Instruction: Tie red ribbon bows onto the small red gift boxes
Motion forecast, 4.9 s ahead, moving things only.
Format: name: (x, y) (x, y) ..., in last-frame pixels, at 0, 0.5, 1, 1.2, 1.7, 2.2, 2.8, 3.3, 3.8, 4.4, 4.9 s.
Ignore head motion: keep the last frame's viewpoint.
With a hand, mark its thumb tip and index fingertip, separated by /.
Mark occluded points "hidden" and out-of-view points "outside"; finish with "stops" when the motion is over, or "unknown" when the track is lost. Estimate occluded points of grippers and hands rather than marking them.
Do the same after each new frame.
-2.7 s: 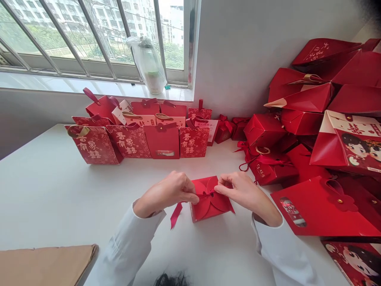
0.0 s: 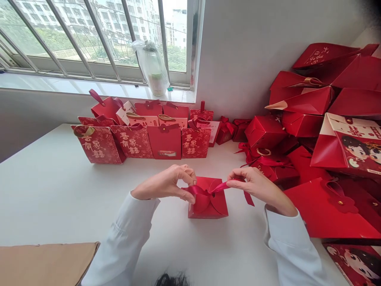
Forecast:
small red gift box: (208, 199) (207, 201) (208, 201) (209, 202) (205, 201) (202, 199) (204, 194) stops
red satin ribbon: (209, 192) (212, 190) (214, 191) (217, 185) (219, 179) (209, 182) (212, 183) (210, 180) (208, 179) (204, 182) (203, 186)
left hand: (200, 202)/(186, 200) (208, 197)/(210, 201) (207, 208)/(211, 210) (213, 208)/(217, 213) (218, 197)/(216, 191) (207, 183)/(207, 187) (206, 180)/(204, 181) (208, 178)/(204, 180) (210, 176)/(208, 176) (205, 180)/(204, 175) (204, 184)/(205, 171)
right hand: (226, 181)/(229, 189) (222, 183)/(226, 189) (222, 183)/(227, 190) (223, 182)/(227, 189) (221, 173)/(225, 179) (218, 185)/(211, 192) (222, 189)/(219, 191) (210, 186)/(209, 187) (212, 182)/(209, 186) (210, 182)/(205, 186) (207, 182)/(205, 189)

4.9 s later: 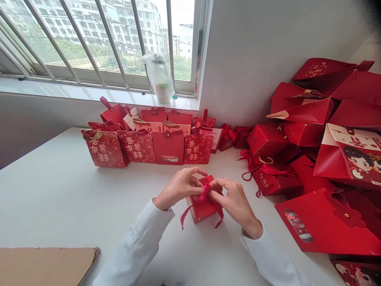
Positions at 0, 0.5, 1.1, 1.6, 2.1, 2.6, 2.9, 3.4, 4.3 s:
red satin ribbon: (205, 192) (206, 191) (206, 191) (207, 192) (206, 195) (206, 195) (213, 190) (209, 193) (208, 195)
left hand: (207, 191)/(207, 178) (206, 191)/(206, 177) (195, 190)/(198, 178) (191, 186)/(192, 181) (196, 198)/(201, 198) (196, 210)/(200, 220) (208, 190)/(207, 197) (203, 197)/(197, 199) (201, 207)/(193, 224)
right hand: (209, 189)/(208, 196) (213, 189)/(207, 186) (220, 185)/(216, 190) (226, 192)/(220, 192) (215, 194)/(209, 195) (219, 181)/(219, 187) (216, 180)/(217, 191) (214, 186)/(213, 178) (214, 184)/(211, 176)

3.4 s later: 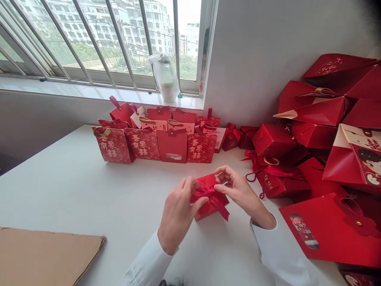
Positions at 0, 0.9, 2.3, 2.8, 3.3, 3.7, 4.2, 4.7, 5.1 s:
left hand: (203, 195)/(198, 196) (202, 205)/(193, 221) (204, 197)/(198, 193) (213, 182)/(198, 191) (215, 195)/(204, 193) (216, 196)/(205, 189) (216, 183)/(200, 185) (216, 189)/(200, 185) (202, 179)/(200, 181)
right hand: (215, 185)/(214, 177) (216, 183)/(213, 175) (217, 186)/(213, 179) (221, 181)/(218, 170) (219, 181)/(218, 170) (219, 179)/(217, 170) (227, 183)/(225, 175) (229, 211)/(216, 186) (229, 192)/(225, 183)

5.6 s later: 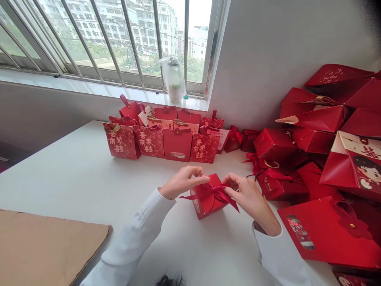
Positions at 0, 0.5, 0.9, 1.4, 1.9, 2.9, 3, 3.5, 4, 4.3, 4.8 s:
left hand: (212, 177)/(202, 185) (216, 177)/(206, 185) (209, 195)/(204, 195) (209, 188)/(209, 195) (206, 193)/(211, 197) (209, 194)/(213, 199) (208, 194)/(212, 199) (205, 189)/(210, 192) (200, 189)/(208, 190) (200, 189)/(205, 191) (191, 192)/(200, 196)
right hand: (225, 186)/(223, 190) (221, 182)/(218, 187) (220, 187)/(216, 183) (224, 186)/(220, 192) (224, 186)/(218, 194) (216, 187)/(220, 192) (217, 189)/(221, 193) (218, 186)/(220, 189) (217, 185)/(221, 189) (217, 184)/(221, 188) (218, 184)/(225, 187)

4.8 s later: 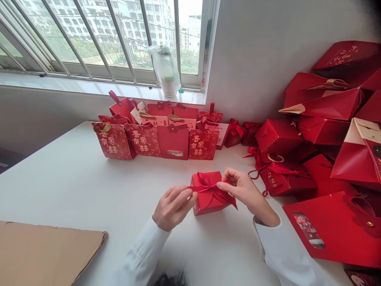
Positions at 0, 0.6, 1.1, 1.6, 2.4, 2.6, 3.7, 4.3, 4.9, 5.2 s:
red satin ribbon: (212, 188) (210, 189) (210, 188) (207, 188) (207, 190) (208, 191) (207, 188) (212, 191) (211, 192) (204, 193)
left hand: (188, 194)/(198, 199) (203, 188)/(195, 190) (208, 188)/(210, 194) (204, 182)/(205, 191) (196, 185)/(189, 175) (194, 179)/(193, 172) (205, 180)/(195, 185) (209, 190)/(206, 192) (209, 189)/(205, 189) (201, 181)/(196, 188)
right hand: (217, 183)/(225, 186) (216, 185)/(218, 189) (215, 185)/(218, 190) (212, 185)/(219, 191) (214, 186)/(216, 176) (214, 185)/(215, 176) (212, 185)/(214, 174) (216, 184)/(217, 171) (215, 184)/(217, 174) (216, 181)/(215, 177)

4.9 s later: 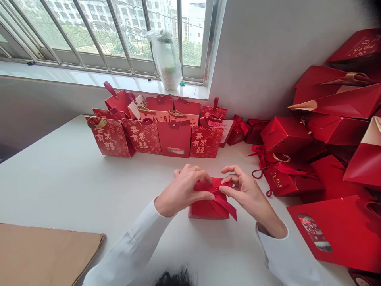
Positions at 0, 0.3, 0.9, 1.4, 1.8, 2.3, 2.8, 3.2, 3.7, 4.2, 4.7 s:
red satin ribbon: (215, 193) (209, 195) (205, 192) (209, 191) (208, 191) (207, 194) (207, 193) (207, 193) (206, 195) (208, 194) (207, 191)
left hand: (214, 190)/(209, 189) (205, 182)/(199, 189) (209, 175)/(197, 186) (212, 179)/(208, 194) (214, 180)/(207, 187) (218, 183)/(208, 191) (209, 182)/(200, 192) (212, 184)/(202, 190) (207, 188)/(198, 196) (215, 186)/(202, 194) (210, 184)/(207, 174)
right hand: (220, 185)/(222, 174) (222, 182)/(220, 178) (211, 193)/(210, 199) stops

